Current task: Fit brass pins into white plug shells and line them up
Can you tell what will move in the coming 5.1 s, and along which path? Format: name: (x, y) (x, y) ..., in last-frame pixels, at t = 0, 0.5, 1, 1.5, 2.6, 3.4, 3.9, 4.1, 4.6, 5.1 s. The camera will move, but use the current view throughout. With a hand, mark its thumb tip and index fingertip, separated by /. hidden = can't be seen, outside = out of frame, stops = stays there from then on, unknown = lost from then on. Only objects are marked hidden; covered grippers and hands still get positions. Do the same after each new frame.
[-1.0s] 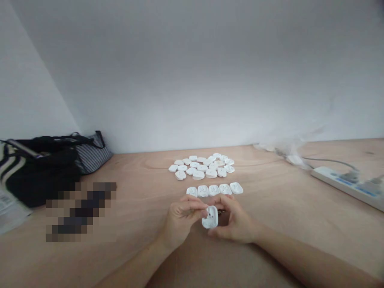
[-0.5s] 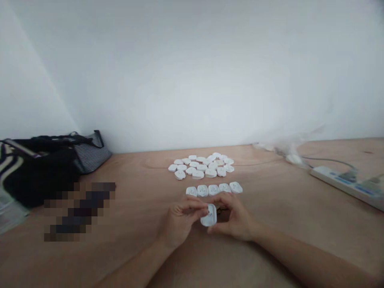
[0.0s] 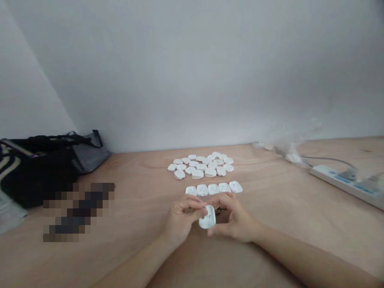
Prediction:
white plug shell: (208, 217) (210, 212) (210, 213) (210, 214) (208, 219) (180, 190) (176, 193) stops
white plug shell: (191, 191) (191, 191) (191, 191) (191, 191) (191, 191) (191, 191) (191, 191) (191, 191) (191, 190) (211, 209)
brass pin: hidden (193, 208) (190, 198) (205, 209) (206, 213) hidden hidden hidden hidden hidden
left hand: (210, 213)/(207, 210) (190, 207)/(187, 207) (190, 200)/(193, 200) (201, 212)/(209, 208) (210, 216)/(209, 203) (184, 195)/(184, 182) (177, 200)/(178, 183) (181, 203)/(180, 179) (190, 198)/(195, 177) (206, 218)/(208, 193)
right hand: (208, 238)/(206, 209) (211, 229)/(211, 203) (212, 230)/(210, 204) (211, 232)/(210, 207) (208, 241)/(207, 211) (211, 223)/(212, 197) (212, 221)/(211, 199) (212, 222)/(211, 200) (213, 221)/(211, 203) (211, 225)/(207, 201)

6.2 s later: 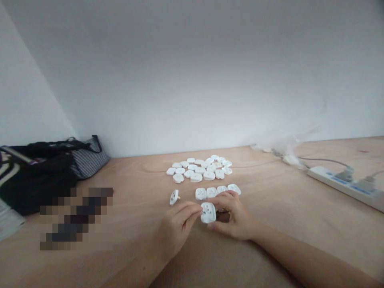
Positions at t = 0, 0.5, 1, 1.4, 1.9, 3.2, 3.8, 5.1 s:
white plug shell: (208, 213) (209, 212) (213, 206) (213, 209) (216, 201) (208, 218) (205, 218) (205, 219)
brass pin: (203, 212) (207, 210) (210, 205) (209, 209) (212, 201) (204, 219) stops
left hand: (199, 213)/(205, 213) (202, 217)/(210, 209) (196, 211)/(202, 209) (199, 216)/(214, 214) (206, 220)/(211, 218) (204, 211)/(206, 209) (207, 232)/(207, 206) (209, 230)/(206, 212)
right hand: (210, 228)/(205, 206) (211, 225)/(206, 205) (216, 217)/(213, 199) (214, 222)/(211, 202) (217, 210)/(216, 194) (209, 235)/(202, 207) (214, 232)/(210, 203) (212, 217)/(212, 219)

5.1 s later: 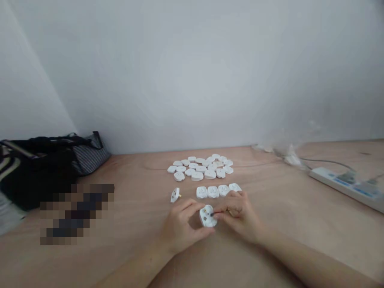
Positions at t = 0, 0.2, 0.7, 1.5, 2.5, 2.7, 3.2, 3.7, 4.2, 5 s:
white plug shell: (208, 216) (207, 215) (209, 215) (184, 193) stops
white plug shell: (202, 192) (202, 192) (202, 192) hidden (218, 202) (218, 206) (217, 208) (214, 210) stops
left hand: (211, 228)/(208, 209) (211, 227)/(208, 209) (213, 232)/(208, 206) (176, 203)/(178, 183) (201, 216)/(207, 216) (204, 221)/(212, 215) (205, 213)/(207, 220) (205, 209)/(209, 213) (208, 211)/(210, 212) (212, 227)/(215, 212)
right hand: (215, 215)/(214, 217) (213, 216)/(211, 218) (215, 236)/(210, 201) (185, 200)/(184, 189) (218, 213)/(219, 196) (219, 218)/(218, 202) (218, 221)/(216, 205) (216, 224)/(212, 204) (215, 227)/(213, 206) (216, 229)/(212, 205)

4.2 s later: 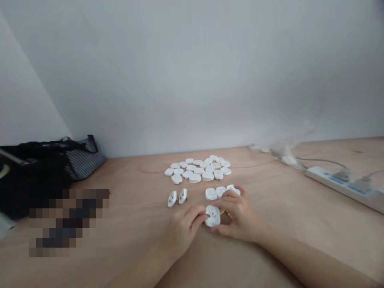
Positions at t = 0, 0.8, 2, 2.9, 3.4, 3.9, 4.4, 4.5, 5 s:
brass pin: hidden hidden (222, 204) (211, 215) (217, 216) (219, 211) (216, 218) (216, 219) (215, 221)
left hand: (205, 215)/(207, 217) (209, 232)/(212, 216) (209, 232)/(210, 212) (211, 228)/(208, 211) (208, 234)/(204, 210) (203, 220)/(205, 226) (199, 214)/(203, 214) (200, 213)/(203, 215) (205, 216)/(206, 217)
right hand: (212, 231)/(210, 210) (213, 233)/(209, 209) (222, 205)/(219, 204) (213, 228)/(208, 210) (216, 233)/(209, 208) (218, 224)/(215, 203) (217, 237)/(210, 213) (216, 238)/(209, 214) (215, 242)/(208, 216)

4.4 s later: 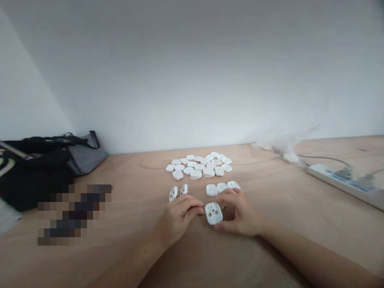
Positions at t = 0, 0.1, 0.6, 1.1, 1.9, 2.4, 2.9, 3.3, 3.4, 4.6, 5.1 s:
white plug shell: (214, 213) (213, 214) (213, 217) (214, 216) (200, 189) (194, 190) stops
white plug shell: (211, 190) (211, 190) (211, 190) (211, 190) (211, 190) (211, 190) (214, 188) (219, 207) (219, 208) (214, 214) (214, 213)
left hand: (200, 208)/(204, 208) (200, 208)/(204, 209) (206, 211)/(207, 211) (208, 214)/(213, 212) (181, 200)/(179, 181) (189, 207)/(192, 205) (193, 204)/(196, 202) (200, 215)/(207, 212) (199, 214)/(205, 215) (206, 213)/(211, 213) (208, 216)/(214, 217)
right hand: (218, 230)/(210, 208) (217, 232)/(210, 209) (215, 235)/(209, 210) (215, 235)/(209, 210) (200, 197)/(199, 185) (205, 193)/(205, 181) (212, 199)/(212, 185) (217, 224)/(216, 204) (217, 224)/(216, 204) (211, 236)/(209, 208) (210, 233)/(210, 208)

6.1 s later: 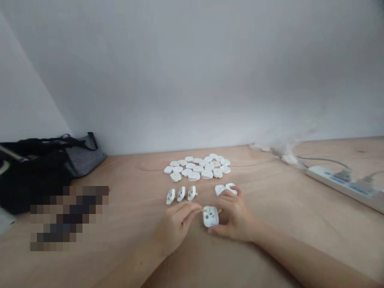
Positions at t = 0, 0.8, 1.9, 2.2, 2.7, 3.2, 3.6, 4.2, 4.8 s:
brass pin: hidden hidden (218, 214) (217, 211) (211, 214) (210, 215) (210, 217) (210, 216) (211, 212)
left hand: (196, 211)/(202, 210) (201, 215)/(207, 215) (204, 228)/(206, 207) (206, 229)/(206, 206) (207, 230)/(206, 209) (208, 229)/(206, 208) (210, 231)/(208, 211) stops
right hand: (209, 234)/(208, 210) (208, 239)/(205, 212) (220, 216)/(218, 206) (221, 209)/(221, 211) (215, 213)/(212, 214) (214, 215)/(212, 219) (215, 215)/(212, 221) (214, 218)/(208, 215) (210, 224)/(208, 205)

